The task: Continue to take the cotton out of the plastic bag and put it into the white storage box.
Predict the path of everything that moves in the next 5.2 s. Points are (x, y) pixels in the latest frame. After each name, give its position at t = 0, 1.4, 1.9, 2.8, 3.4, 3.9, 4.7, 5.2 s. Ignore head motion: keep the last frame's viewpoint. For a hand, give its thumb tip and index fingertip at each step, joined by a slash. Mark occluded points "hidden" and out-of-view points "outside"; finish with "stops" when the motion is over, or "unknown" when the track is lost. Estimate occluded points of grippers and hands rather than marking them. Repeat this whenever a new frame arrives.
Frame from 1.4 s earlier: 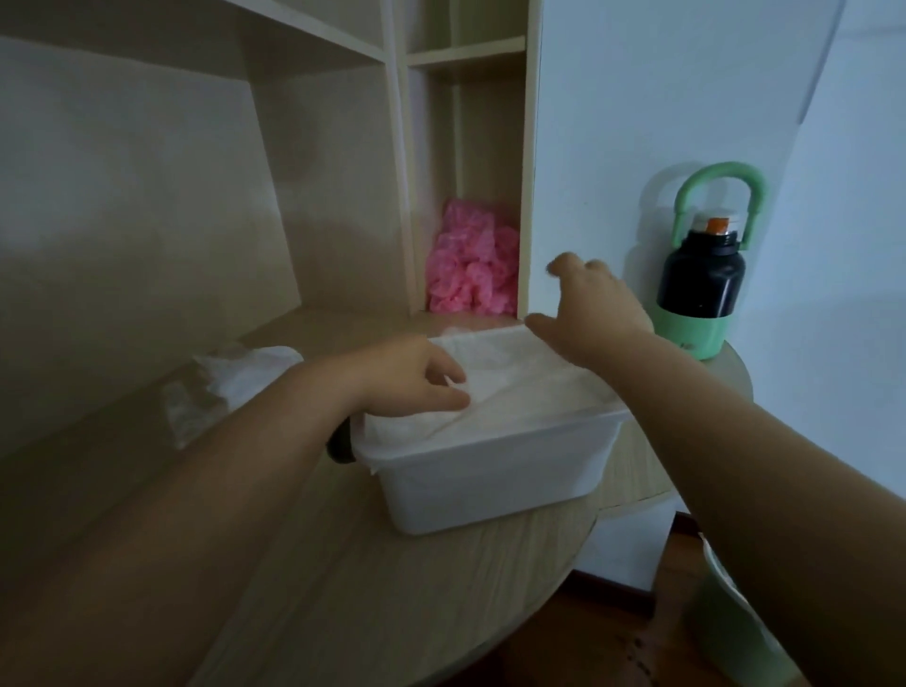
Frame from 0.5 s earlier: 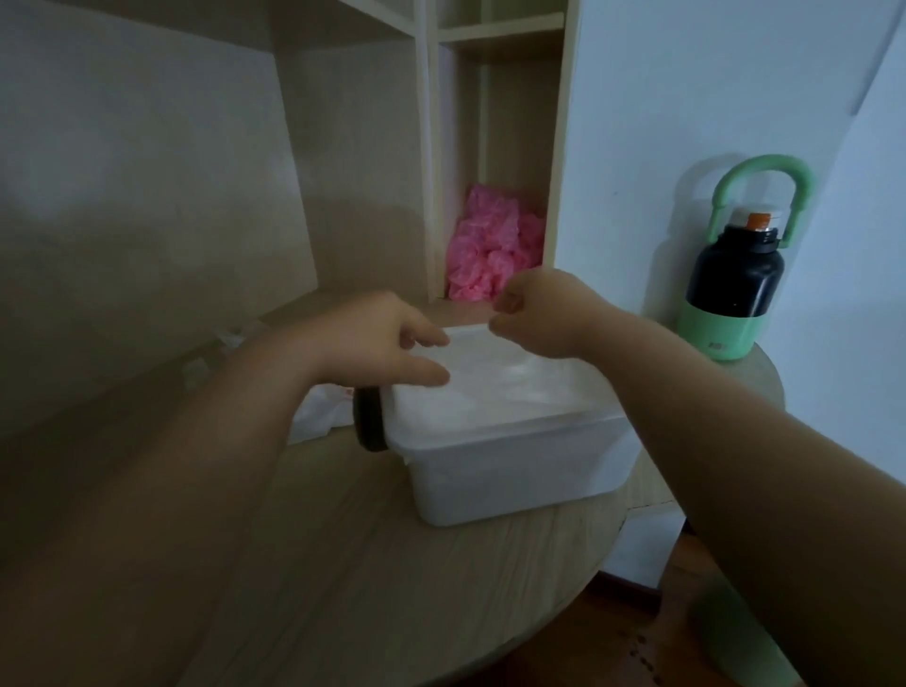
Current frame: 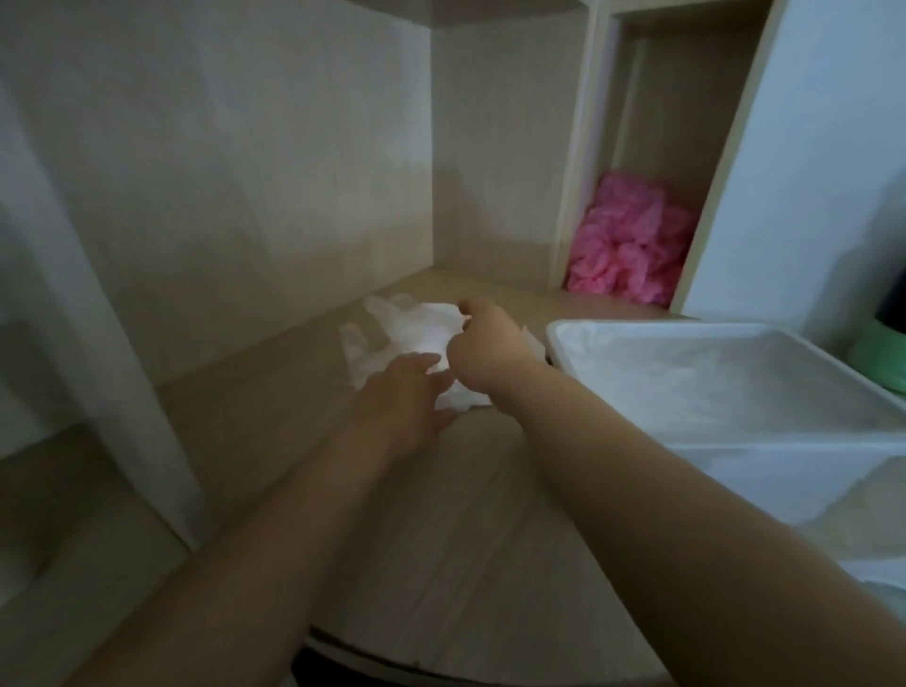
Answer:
clear plastic glove: hidden (510, 330) (659, 366) (661, 345) (648, 292) (709, 384) (679, 400) hidden
left hand: (463, 404)/(452, 375) (513, 263)/(489, 279) (569, 277)/(598, 201) (675, 303)/(695, 276) (651, 206)/(670, 202) (741, 353)/(713, 323) (655, 424)/(650, 393) (432, 337)/(430, 309)
right hand: (460, 335)/(456, 298) (597, 232)/(603, 286) (808, 338)/(797, 321) (704, 308)/(680, 256) (746, 224)/(727, 250) (777, 373)/(785, 373) (717, 424)/(694, 389) (479, 311)/(468, 279)

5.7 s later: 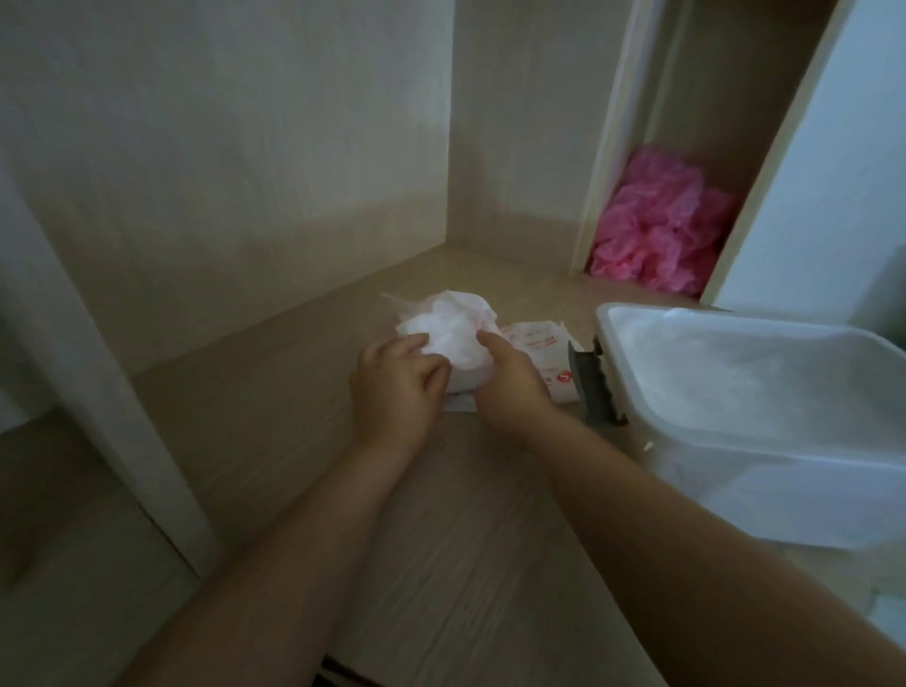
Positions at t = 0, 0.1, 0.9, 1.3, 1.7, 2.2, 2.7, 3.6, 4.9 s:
clear plastic glove: hidden hidden (445, 319) (444, 366) (394, 370) (463, 331) (720, 298) (746, 262) (816, 375)
left hand: (441, 365)/(442, 374) (433, 358)/(435, 353) (425, 244)/(430, 223) (419, 310)/(424, 307) (354, 318)/(365, 306) (422, 366)/(433, 280) (624, 267)/(622, 209) (720, 260)/(665, 277) outside/(790, 289)
right hand: (478, 381)/(475, 331) (473, 379)/(468, 333) (445, 246)/(473, 222) (499, 313)/(495, 317) (434, 321)/(429, 342) (526, 292)/(499, 255) (811, 274)/(802, 219) outside/(816, 193) (834, 352)/(836, 318)

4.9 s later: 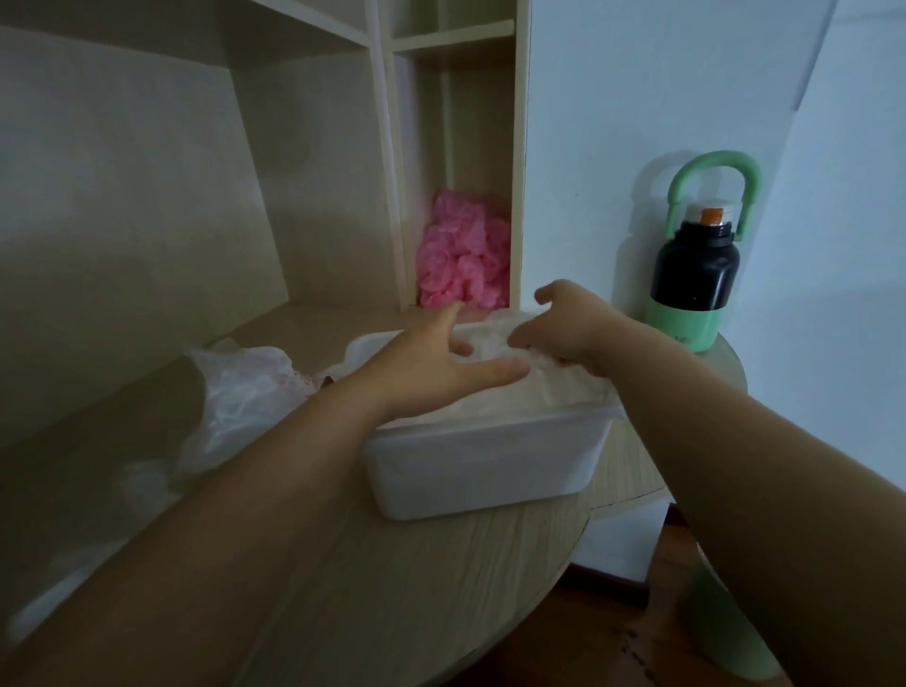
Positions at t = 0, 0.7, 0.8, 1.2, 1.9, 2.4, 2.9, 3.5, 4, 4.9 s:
clear plastic glove: (503, 361) (478, 366) (468, 372) (468, 399) hidden hidden hidden hidden hidden hidden
clear plastic glove: (134, 503) (134, 503) (134, 503) (134, 503) (151, 561) (170, 435) (468, 366) (468, 385) hidden hidden
left hand: (525, 370)/(475, 298) (444, 377)/(451, 367) (438, 403)/(447, 380) (451, 418)/(454, 408) (161, 575)/(174, 565) (187, 434)/(186, 385) (432, 385)/(433, 353) (437, 411)/(445, 393) (244, 421)/(238, 382) (104, 352)/(100, 348)
right hand: (510, 341)/(524, 313) (517, 322)/(519, 305) (492, 353)/(505, 336) (484, 403)/(483, 382) (196, 527)/(185, 475) (237, 341)/(231, 353) (549, 347)/(545, 359) (490, 411)/(489, 376) (252, 358)/(244, 322) (132, 393)/(204, 333)

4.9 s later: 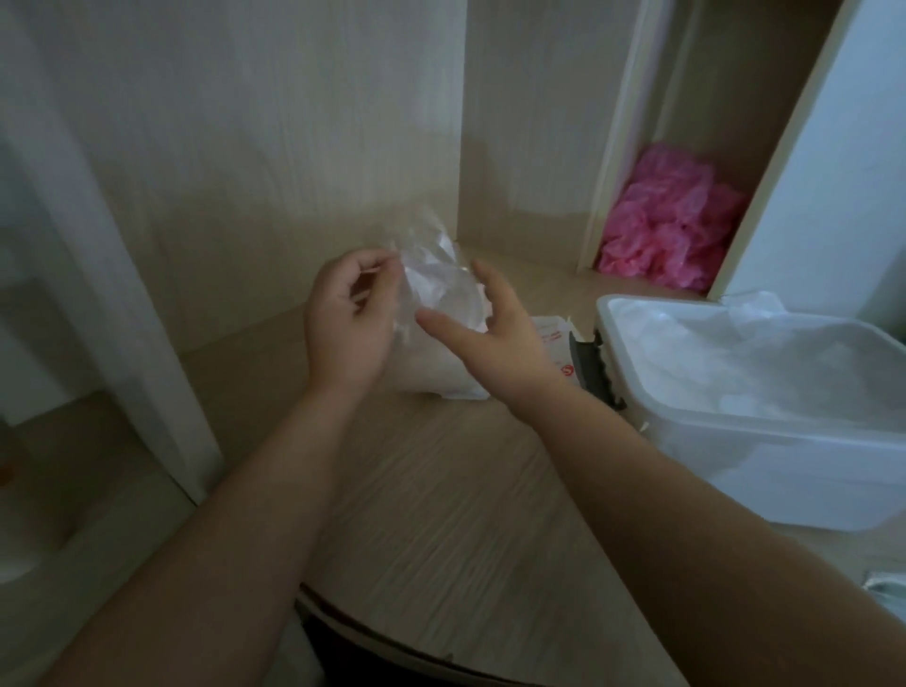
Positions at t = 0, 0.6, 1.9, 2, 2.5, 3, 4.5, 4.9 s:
clear plastic glove: (428, 297) (554, 294) (711, 386) (696, 362) (689, 309) (718, 298) (728, 384) hidden
left hand: (392, 261)/(400, 257) (411, 170)/(414, 168) (754, 386)/(727, 363) (775, 310)/(779, 280) (727, 231)/(737, 225) (775, 148)/(828, 216) (698, 412)/(706, 381) (569, 275)/(573, 249)
right hand: (419, 307)/(465, 259) (689, 252)/(667, 272) (757, 390)/(750, 375) (781, 322)/(748, 315) (743, 264)/(741, 261) (787, 203)/(782, 201) (757, 404)/(742, 357) (632, 285)/(620, 255)

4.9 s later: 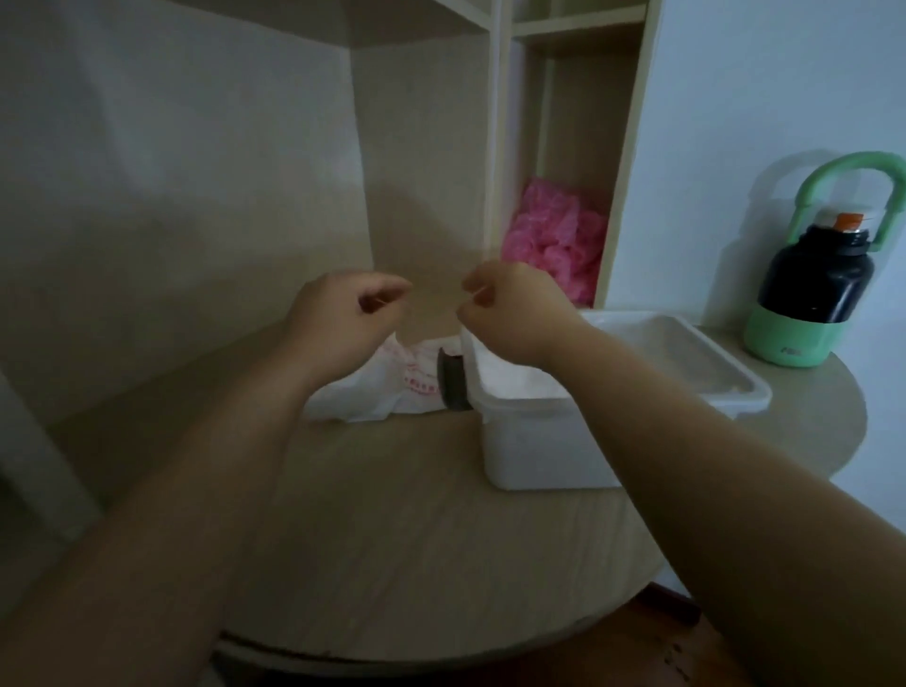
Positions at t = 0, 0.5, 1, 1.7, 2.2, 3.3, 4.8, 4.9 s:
clear plastic glove: hidden hidden (346, 364) (320, 361) (338, 331) (584, 345) hidden hidden
left hand: (414, 300)/(421, 277) (358, 407)/(357, 378) (325, 382)/(336, 370) (267, 350)/(263, 340) (321, 264)/(321, 252) (548, 317)/(563, 301) (374, 331)/(374, 308) (372, 399)/(370, 359)
right hand: (468, 302)/(464, 279) (377, 404)/(385, 361) (364, 411)/(374, 370) (371, 391)/(370, 406) (341, 264)/(362, 305) (643, 326)/(652, 313) (419, 309)/(407, 284) (384, 343)/(371, 305)

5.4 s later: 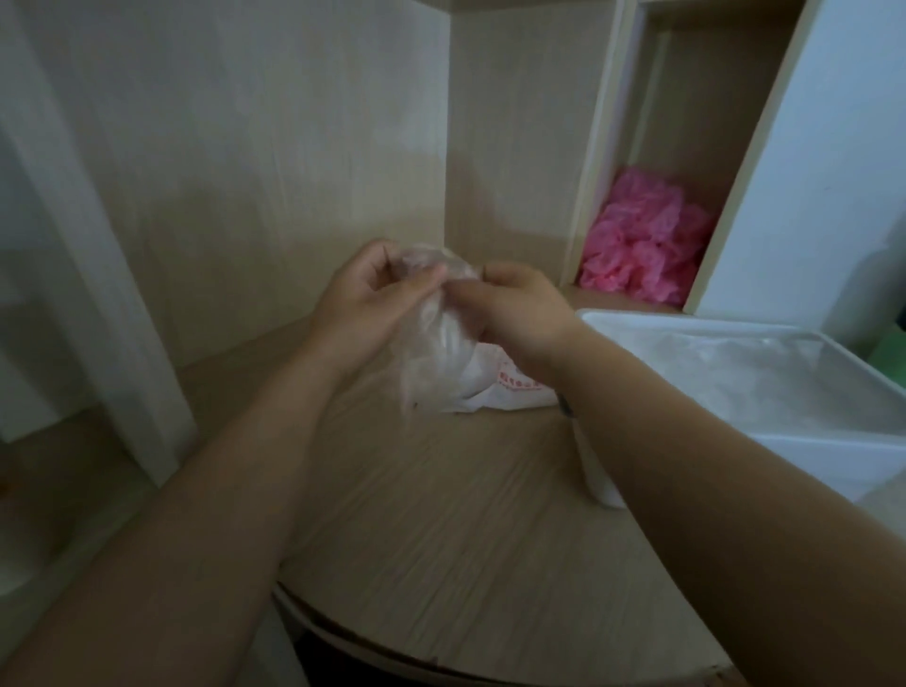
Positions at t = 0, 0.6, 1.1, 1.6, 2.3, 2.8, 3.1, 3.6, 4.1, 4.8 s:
clear plastic glove: (429, 333) (653, 328) (735, 371) (692, 391) hidden hidden hidden hidden hidden hidden
clear plastic glove: hidden hidden hidden hidden hidden hidden (434, 343) (399, 330) (473, 286) (706, 371)
left hand: (446, 269)/(434, 267) (620, 271)/(604, 254) (708, 396)/(694, 374) (652, 430)/(642, 429) (452, 364)/(451, 325) (429, 379)/(430, 387) (413, 372)/(417, 365) (343, 304)/(345, 303) (483, 269)/(473, 239) (732, 342)/(716, 312)
right hand: (442, 286)/(443, 299) (728, 323)/(735, 325) (846, 333)/(863, 292) (736, 425)/(711, 399) (481, 334)/(474, 291) (475, 396)/(474, 355) (474, 407)/(474, 357) (409, 386)/(446, 342) (461, 251)/(445, 253) (797, 354)/(805, 361)

